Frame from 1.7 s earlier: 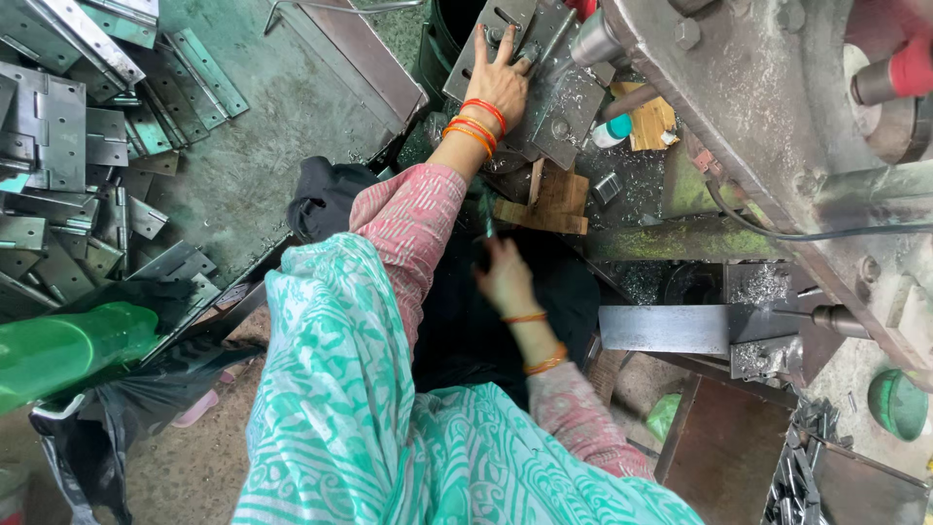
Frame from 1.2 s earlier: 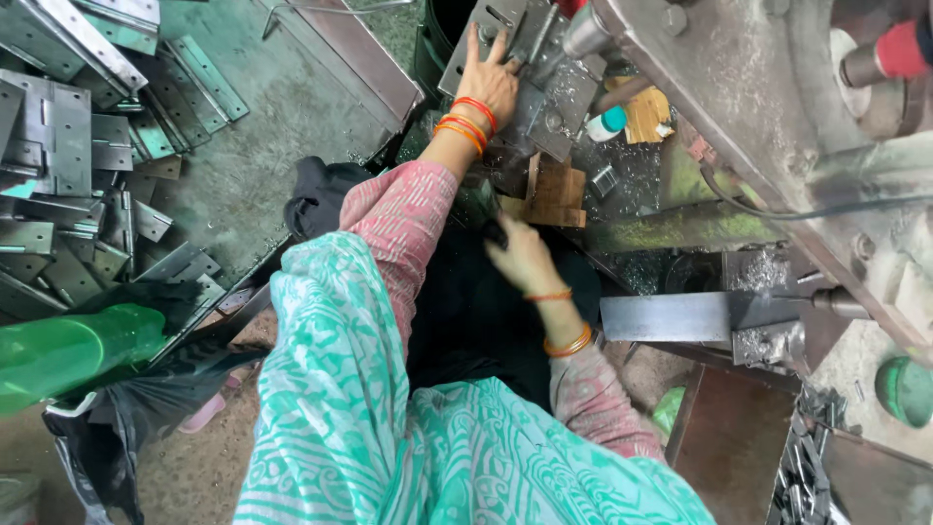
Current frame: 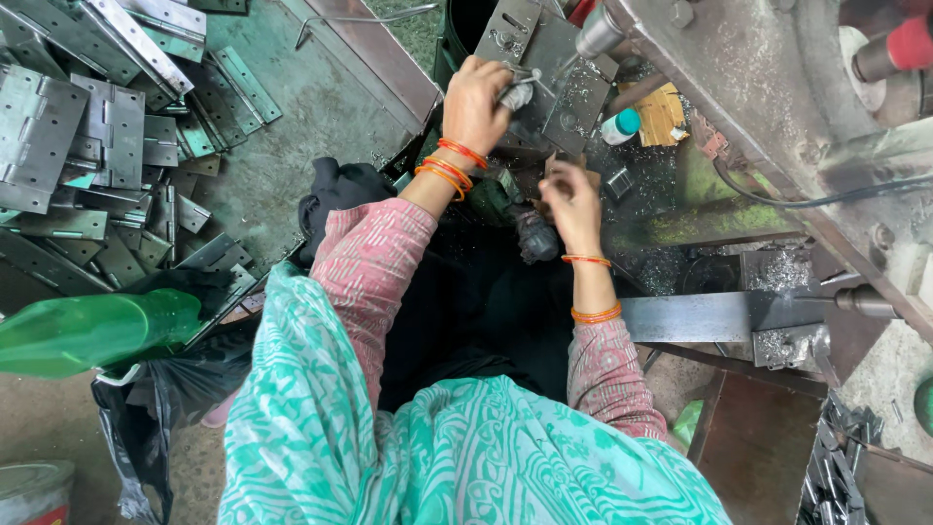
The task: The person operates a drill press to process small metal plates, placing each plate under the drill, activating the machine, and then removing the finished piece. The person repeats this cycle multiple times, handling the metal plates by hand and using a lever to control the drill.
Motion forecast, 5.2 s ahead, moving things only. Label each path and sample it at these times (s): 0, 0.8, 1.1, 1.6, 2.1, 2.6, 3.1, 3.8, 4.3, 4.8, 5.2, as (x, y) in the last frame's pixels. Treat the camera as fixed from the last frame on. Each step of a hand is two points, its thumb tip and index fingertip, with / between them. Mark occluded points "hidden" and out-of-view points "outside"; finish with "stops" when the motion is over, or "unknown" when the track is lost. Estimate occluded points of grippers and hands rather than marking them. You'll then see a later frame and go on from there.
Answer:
metal lever with black knob: (513, 190) (513, 190) (513, 190) (504, 224) (505, 211) (506, 206) (499, 224) (500, 228) (491, 231) (465, 193) (453, 210)
steel hinge plate: (528, 90) (540, 105) (537, 102) (544, 100) (543, 85) (547, 78) (546, 69) (560, 64) (554, 51) (413, 41) hidden
left hand: (505, 102)/(509, 85) (502, 108)/(508, 88) (504, 145)/(513, 122) (506, 140)/(512, 125) (515, 117)/(513, 113) (521, 115)/(515, 112) (520, 111)/(515, 109) (536, 120)/(529, 112) (533, 98)/(525, 92) (424, 63)/(416, 41) (272, 223)/(254, 208)
right hand: (544, 186)/(553, 166) (528, 164)/(532, 143) (530, 169)/(532, 152) (488, 271)/(499, 238) (501, 247)/(511, 220) (505, 233)/(514, 211) (485, 267)/(495, 235) (487, 267)/(492, 240) (479, 267)/(484, 240) (492, 224)/(500, 202) (486, 231)/(494, 210)

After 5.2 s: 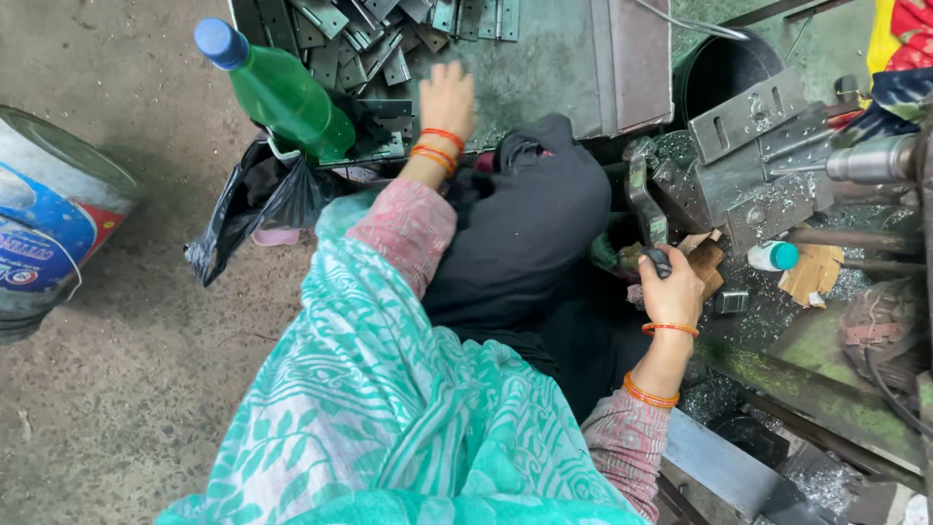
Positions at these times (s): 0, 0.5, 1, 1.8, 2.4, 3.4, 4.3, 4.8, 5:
metal lever with black knob: (649, 219) (651, 218) (660, 216) (671, 236) (642, 242) (656, 235) (645, 234) (624, 250) (650, 239)
steel hinge plate: hidden hidden (674, 66) (751, 175) (767, 161) (777, 159) (789, 149) (794, 158) (804, 155)
left hand: (467, 110)/(466, 87) (418, 84)/(426, 78) (629, 85)/(683, 61) (705, 188)/(710, 185) (705, 180)/(707, 169) (724, 176)/(721, 168) (736, 168)/(730, 159) (738, 179)/(732, 170) (738, 178)/(736, 167)
right hand: (644, 255)/(661, 244) (642, 256)/(658, 246) (641, 253)/(654, 244) (646, 251)/(667, 242) (602, 266)/(632, 249) (629, 261)/(655, 249) (609, 260)/(637, 245) (581, 269)/(601, 254) (614, 264)/(643, 252)

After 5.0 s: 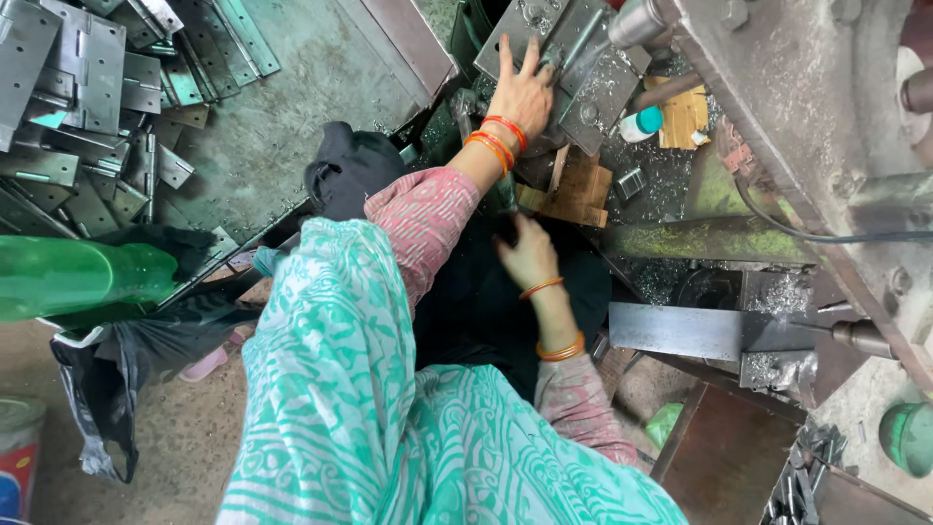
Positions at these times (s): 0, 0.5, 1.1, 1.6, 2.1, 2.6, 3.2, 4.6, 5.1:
metal lever with black knob: (507, 201) (496, 220) (511, 202) (510, 192) (514, 188) (514, 188) (514, 188) (510, 207) (496, 225)
steel hinge plate: (580, 47) (581, 35) (545, 96) (546, 94) (572, 108) (580, 115) (546, 97) (566, 78) (563, 71)
left hand: (544, 99)/(539, 89) (547, 79)/(545, 68) (506, 148)/(501, 142) (529, 131)/(535, 116) (555, 70)/(552, 63) (523, 68)/(536, 37) (519, 137)/(520, 112) (530, 119)/(528, 104) (533, 107)/(530, 97)
right hand: (496, 238)/(512, 212) (475, 256)/(481, 232) (502, 227)/(509, 207) (508, 215)/(517, 202) (598, 161)/(603, 143) (589, 158)/(599, 133) (521, 202)/(532, 175) (501, 246)/(516, 215) (475, 268)/(484, 240)

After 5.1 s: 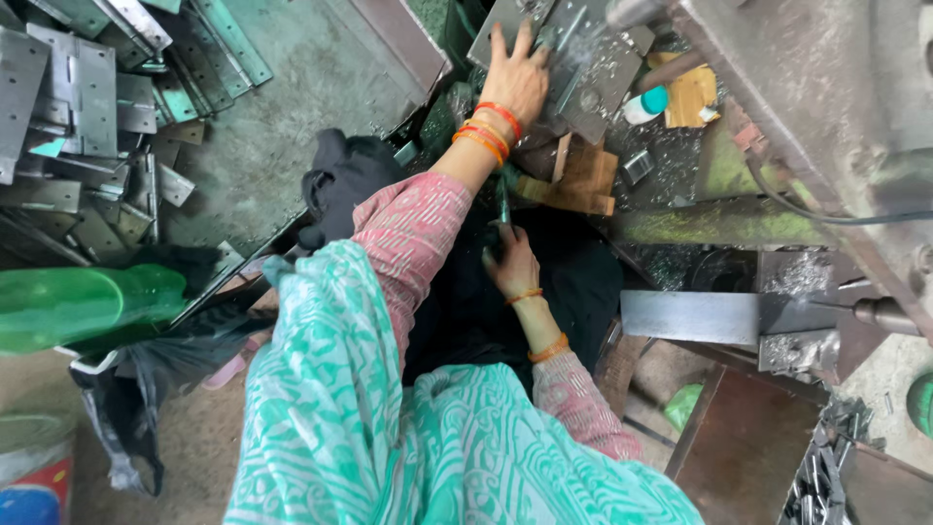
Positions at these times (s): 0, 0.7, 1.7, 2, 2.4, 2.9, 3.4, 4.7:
metal lever with black knob: (504, 209) (511, 199) (487, 163) (481, 165) (473, 162) (480, 157) (477, 158) (516, 178)
steel hinge plate: (569, 44) (585, 19) (439, 29) hidden hidden hidden hidden hidden
steel hinge plate: hidden hidden hidden hidden hidden (249, 201) (262, 185) (574, 102)
left hand: (538, 84)/(535, 74) (551, 79)/(545, 67) (432, 71)/(430, 24) (256, 227)/(258, 214) (246, 237)/(250, 227) (248, 233)/(252, 201) (319, 171)/(316, 150) (551, 108)/(579, 94)
right hand: (484, 253)/(492, 224) (492, 238)/(505, 207) (506, 206)/(512, 186) (501, 203)/(507, 183) (498, 202)/(505, 181) (499, 200)/(506, 178) (497, 199)/(502, 178) (513, 217)/(522, 192)

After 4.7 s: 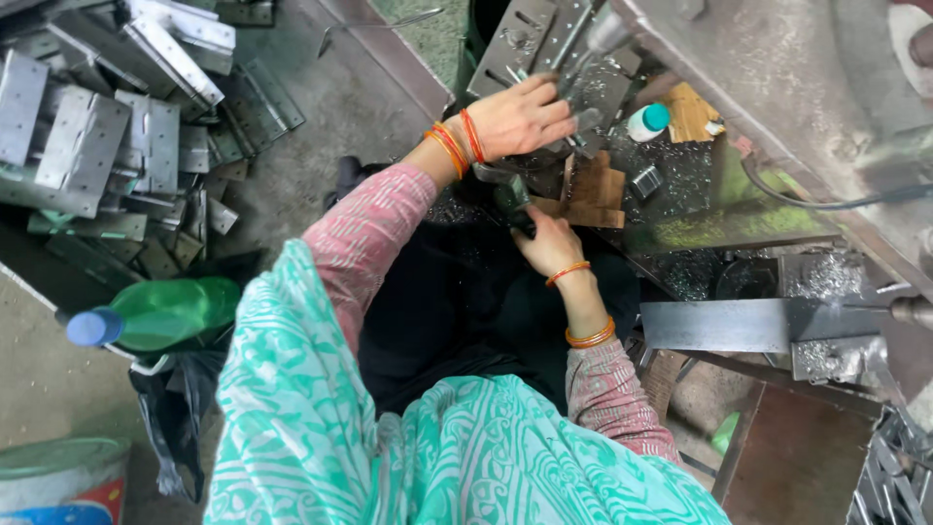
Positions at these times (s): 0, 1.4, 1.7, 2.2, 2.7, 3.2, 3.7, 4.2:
metal lever with black knob: (518, 198) (514, 214) (496, 238) (508, 225) (511, 210) (510, 213) (505, 229) (507, 212)
steel hinge plate: (561, 124) (554, 94) (554, 86) (573, 58) (568, 66) (575, 61) (581, 53) (548, 105)
left hand: (541, 131)/(566, 117) (524, 124)/(521, 120) (526, 119)/(525, 113) (547, 99)/(545, 93) (545, 105)/(542, 94) (551, 91)/(542, 83) (556, 85)/(552, 76) (521, 151)/(513, 145)
right hand: (516, 234)/(525, 211) (512, 248)/(523, 224) (480, 275)/(488, 251) (492, 266)/(503, 239) (508, 248)/(521, 223) (505, 249)/(517, 222) (491, 269)/(497, 245) (500, 242)/(514, 222)

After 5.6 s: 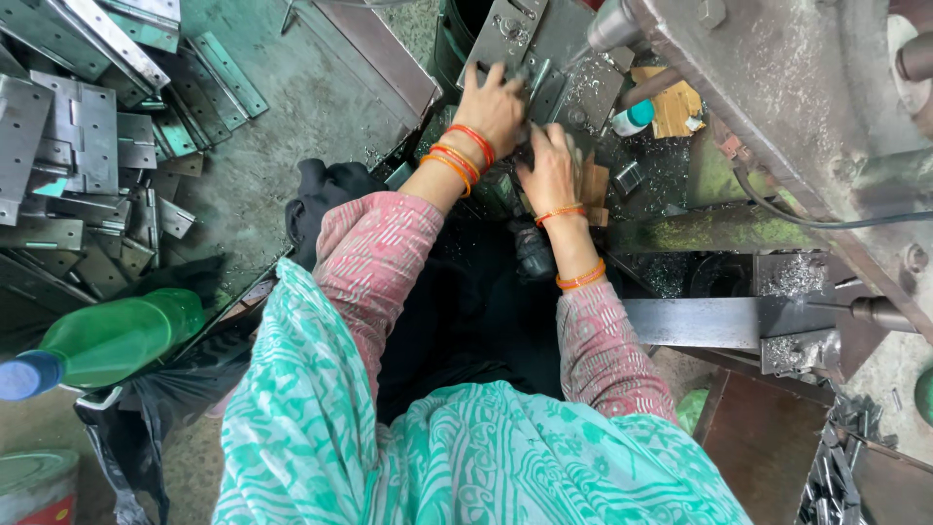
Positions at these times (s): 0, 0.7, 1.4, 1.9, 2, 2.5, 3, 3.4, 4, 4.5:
metal lever with black knob: (513, 193) (509, 208) (506, 212) (503, 209) (501, 212) (509, 202) (501, 218) (503, 218) (469, 195) (465, 189)
steel hinge plate: (544, 96) (545, 83) (550, 71) (553, 54) (554, 50) (564, 41) (559, 39) (569, 27) hidden hidden
left hand: (510, 132)/(511, 108) (514, 136)/(519, 107) (517, 110)/(517, 98) (523, 97)/(520, 91) (527, 92)/(524, 85) (534, 104)/(531, 85) (535, 84)/(531, 70) (539, 81)/(534, 68) unknown
right hand: (522, 162)/(529, 126) (503, 245)/(517, 216) (502, 249)/(515, 223) (500, 244)/(512, 217) (497, 246)/(509, 220) (500, 241)/(514, 212) (491, 254)/(500, 231) (490, 257)/(505, 232) (489, 238)/(492, 218) (484, 235)/(488, 215)

